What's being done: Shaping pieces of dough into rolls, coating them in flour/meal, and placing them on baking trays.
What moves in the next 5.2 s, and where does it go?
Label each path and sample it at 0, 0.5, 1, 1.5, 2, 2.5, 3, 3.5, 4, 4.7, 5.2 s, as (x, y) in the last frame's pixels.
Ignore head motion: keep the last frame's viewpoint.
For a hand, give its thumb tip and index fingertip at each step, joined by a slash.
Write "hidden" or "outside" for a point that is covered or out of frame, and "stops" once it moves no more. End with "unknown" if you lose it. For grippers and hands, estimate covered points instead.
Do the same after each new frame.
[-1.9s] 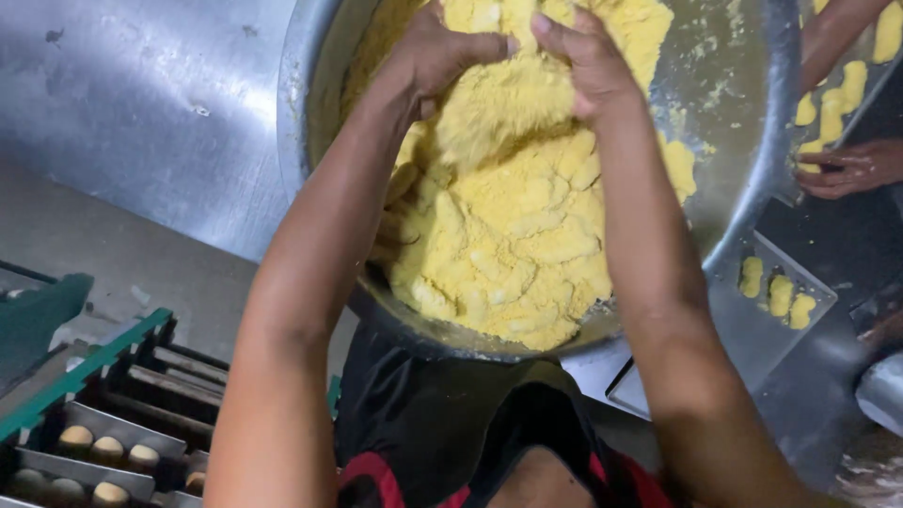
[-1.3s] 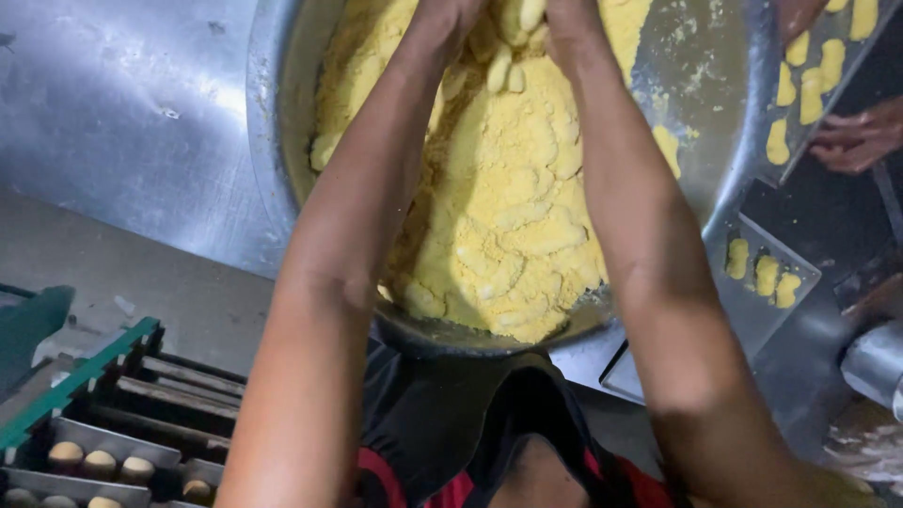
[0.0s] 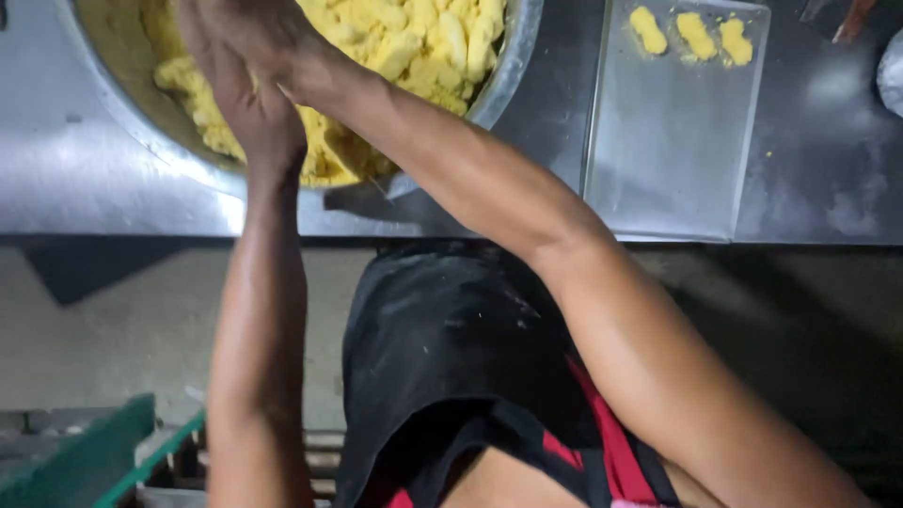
metal baking tray with coated rolls: (674, 120) (674, 120) (678, 94) (688, 115) (677, 176) stops
handful of coated dough rolls: hidden hidden hidden hidden hidden hidden hidden outside outside (567, 114) (643, 163)
handful of coated dough rolls: hidden hidden hidden hidden hidden hidden hidden (240, 5) (289, 35) (434, 98) (569, 147)
left hand: (210, 41)/(207, 16) (293, 111)/(260, 62) (226, 181)/(183, 149) (300, 105)/(270, 75) (442, 114)/(441, 81) outside outside outside (284, 24)/(274, 14) (522, 100)/(508, 75) (613, 156)/(628, 155)

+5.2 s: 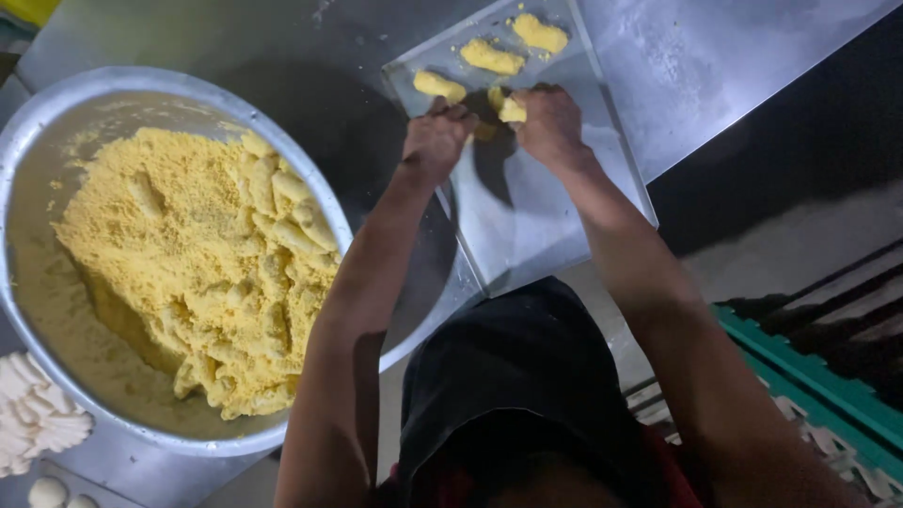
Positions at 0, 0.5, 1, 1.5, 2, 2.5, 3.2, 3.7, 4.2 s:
handful of coated dough rolls: (511, 107) (554, 94) (565, 138) (551, 124) (590, 109) (554, 73) stops
handful of coated dough rolls: (468, 124) (476, 135) (470, 168) (491, 155) (500, 144) (475, 115) stops
handful of coated dough rolls: hidden hidden hidden hidden hidden hidden (268, 177) (237, 145) (242, 186)
handful of coated dough rolls: hidden hidden hidden hidden hidden hidden hidden (90, 254) (114, 301)
left hand: (457, 134)/(473, 121) (481, 161)/(492, 134) (536, 154)/(544, 138) (486, 162)/(491, 148) (482, 165)/(491, 146) (282, 253)/(263, 249) (175, 219)/(167, 213) (155, 240)/(148, 229) (139, 276)/(135, 259)
right hand: (517, 126)/(510, 100) (558, 111)/(563, 81) (584, 143)/(579, 126) (544, 142)/(541, 128) (606, 121)/(606, 101) (364, 138)/(341, 122) (237, 208)/(225, 168) (213, 185)/(198, 161) (175, 201)/(175, 169)

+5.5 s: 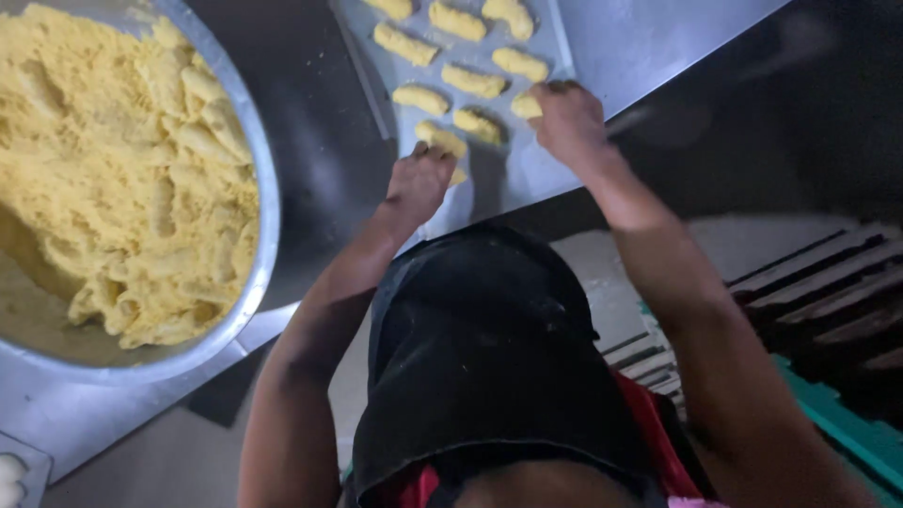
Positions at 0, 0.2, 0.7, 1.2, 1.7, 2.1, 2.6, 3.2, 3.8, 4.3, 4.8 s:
metal baking tray with coated rolls: (473, 92) (473, 92) (473, 92) (473, 92) (500, 56) (475, 34) outside outside hidden hidden hidden
handful of coated dough rolls: (529, 104) (558, 101) (547, 127) (529, 127) (539, 121) (539, 121) (539, 121) (539, 121) hidden hidden hidden
handful of coated dough rolls: (443, 147) (470, 148) (458, 145) (482, 147) (452, 146) (452, 146) (452, 146) (452, 146) hidden hidden hidden
left hand: (441, 171)/(448, 161) (470, 172)/(477, 151) (485, 158)/(504, 142) (459, 162)/(473, 147) (448, 117)/(456, 101) (415, 167)/(407, 139) (283, 322)/(260, 314) (296, 414)/(283, 412) outside (291, 507)/(288, 502) (334, 480)/(332, 480)
right hand: (535, 118)/(537, 88) (556, 113)/(565, 89) (563, 141)/(569, 121) (537, 140)/(538, 122) (614, 140)/(609, 140) (584, 138)/(592, 137) (483, 7)/outside outside (284, 350)/(281, 339) (252, 414)/(251, 404) (259, 413)/(255, 408)

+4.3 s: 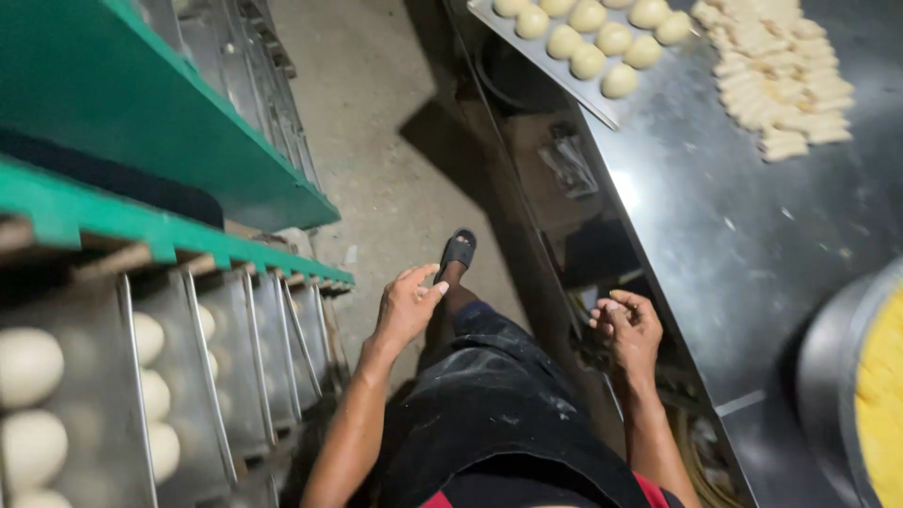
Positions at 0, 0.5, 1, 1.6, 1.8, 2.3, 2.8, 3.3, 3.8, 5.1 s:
stack of empty metal baking trays: hidden hidden (533, 120) (511, 219) (511, 230) (530, 266) (563, 361) (627, 390) (649, 459) outside
left hand: (443, 287)/(435, 266) (442, 324)/(427, 304) (458, 308)/(438, 280) (433, 218)/(396, 206) (430, 235)/(399, 226) (440, 237)/(425, 253) (521, 296)/(498, 288) (627, 383)/(604, 362) (671, 416)/(646, 394) outside/(676, 483)
right hand: (611, 302)/(614, 295) (602, 303)/(604, 295) (586, 352)/(592, 339) (521, 322)/(547, 300) (517, 329)/(539, 311) (553, 339)/(538, 333) (557, 429)/(533, 417) (578, 452)/(549, 433) (561, 488)/(547, 469) outside

